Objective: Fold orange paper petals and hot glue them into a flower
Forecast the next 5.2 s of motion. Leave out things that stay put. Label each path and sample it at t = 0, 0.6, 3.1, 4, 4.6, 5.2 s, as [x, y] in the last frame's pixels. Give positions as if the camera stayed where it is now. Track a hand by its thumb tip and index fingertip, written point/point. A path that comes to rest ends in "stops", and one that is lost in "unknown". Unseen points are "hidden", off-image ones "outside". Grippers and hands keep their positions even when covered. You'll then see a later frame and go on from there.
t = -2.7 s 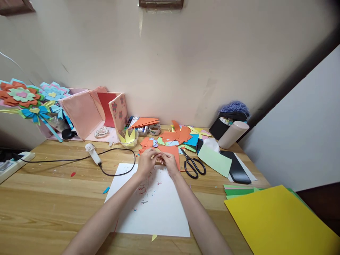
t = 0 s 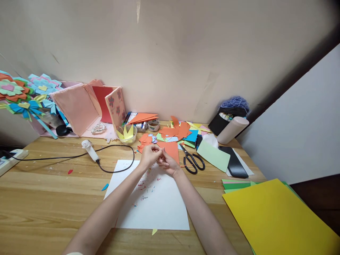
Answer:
small folded orange paper: [160, 152] [151, 147] [143, 148] stops
large orange paper square: [171, 149] [171, 149] [172, 142] [156, 179] [158, 177] [157, 172]
left hand: [162, 150]/[162, 152] [151, 142]/[151, 145] unknown
right hand: [162, 148]/[158, 156] [160, 150]/[157, 152] [175, 150]/[183, 153] [165, 167]/[167, 160] [165, 182]/[162, 175] [170, 180]/[167, 183]

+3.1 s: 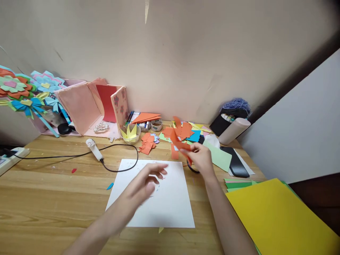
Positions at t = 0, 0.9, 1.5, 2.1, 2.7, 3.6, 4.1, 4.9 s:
large orange paper square: [178, 142] [161, 178] [164, 177] [163, 172] [163, 169] [163, 171] [160, 163] [151, 177]
right hand: [181, 149]/[189, 153] [170, 166]/[171, 159] [170, 181]/[167, 174] [175, 179]/[173, 182] [173, 168]/[177, 175] [172, 167]/[175, 168] [163, 162]/[164, 164] [157, 163]/[156, 169]

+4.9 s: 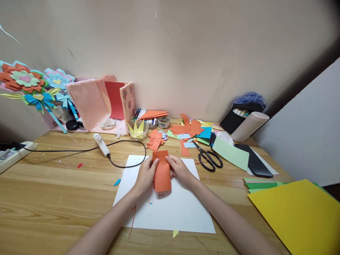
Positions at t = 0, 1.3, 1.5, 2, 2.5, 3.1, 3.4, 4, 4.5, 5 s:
large orange paper square: [161, 172] [163, 177] [163, 176] [164, 178] [167, 178] [161, 173] [160, 172] [160, 170] [159, 168] [158, 173]
left hand: [159, 159]/[160, 163] [160, 159]/[159, 163] [160, 159]/[158, 163] [161, 160]/[158, 166] [166, 167]/[166, 165] [160, 163]/[160, 164] [159, 162]/[158, 166] [158, 160]/[159, 163] [159, 159]/[159, 160] [161, 161]/[159, 161]
right hand: [167, 157]/[165, 165] [167, 158]/[168, 165] [167, 158]/[167, 165] [167, 158]/[170, 167] [167, 158]/[169, 164] [165, 161]/[163, 160] [163, 164]/[162, 163] [162, 165]/[161, 165] [162, 165]/[159, 162] [161, 170]/[160, 171]

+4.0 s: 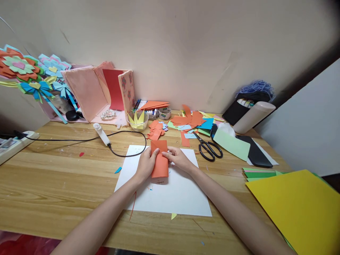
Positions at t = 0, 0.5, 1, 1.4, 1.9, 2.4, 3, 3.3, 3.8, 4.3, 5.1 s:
large orange paper square: [159, 159] [159, 157] [158, 161] [154, 154] [162, 161] [161, 158] [162, 161] [162, 158] [161, 158] [161, 158] [163, 148]
left hand: [158, 149]/[159, 153] [159, 148]/[159, 149] [161, 150]/[159, 151] [153, 144]/[151, 147] [162, 154]/[161, 158] [158, 152]/[157, 154] [160, 155]/[161, 158] [158, 151]/[158, 155] [157, 151]/[158, 152] [154, 152]/[156, 154] [153, 145]/[151, 141]
right hand: [162, 154]/[160, 154] [162, 154]/[159, 151] [161, 159]/[160, 160] [163, 153]/[164, 156] [167, 150]/[166, 152] [175, 142]/[173, 144] [166, 151]/[165, 153] [175, 142]/[174, 144] [168, 148]/[166, 149] [168, 147]/[167, 149] [173, 144]/[175, 146]

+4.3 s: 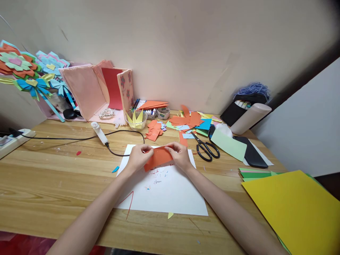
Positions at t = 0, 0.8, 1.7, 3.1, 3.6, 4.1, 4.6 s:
large orange paper square: [159, 158] [161, 147] [158, 147] [155, 153] [160, 160] [160, 157] [161, 155]
left hand: [152, 151]/[154, 154] [151, 145]/[149, 140] [157, 154]/[157, 140] [151, 152]/[151, 146] [159, 159]/[160, 155] [156, 158]/[154, 152] [155, 157]/[154, 151]
right hand: [166, 147]/[165, 149] [171, 144]/[173, 146] [169, 145]/[172, 149] [164, 158]/[157, 157] [171, 165]/[167, 167] [165, 150]/[170, 153] [164, 147]/[170, 152]

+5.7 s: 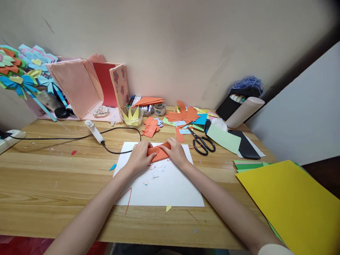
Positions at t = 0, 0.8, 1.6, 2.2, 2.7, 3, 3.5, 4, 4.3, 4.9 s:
large orange paper square: [159, 152] [160, 147] [155, 160] [159, 167] stops
left hand: [155, 153]/[153, 150] [161, 150]/[159, 149] [152, 146]/[151, 154] [159, 153]/[154, 160] [160, 153]/[153, 161] [161, 153]/[157, 160] [161, 154]/[157, 161] [161, 153]/[155, 161] [161, 153]/[155, 160] [158, 153]/[156, 160]
right hand: [161, 145]/[166, 149] [166, 143]/[164, 144] [160, 148]/[158, 150] [162, 147]/[162, 147] stops

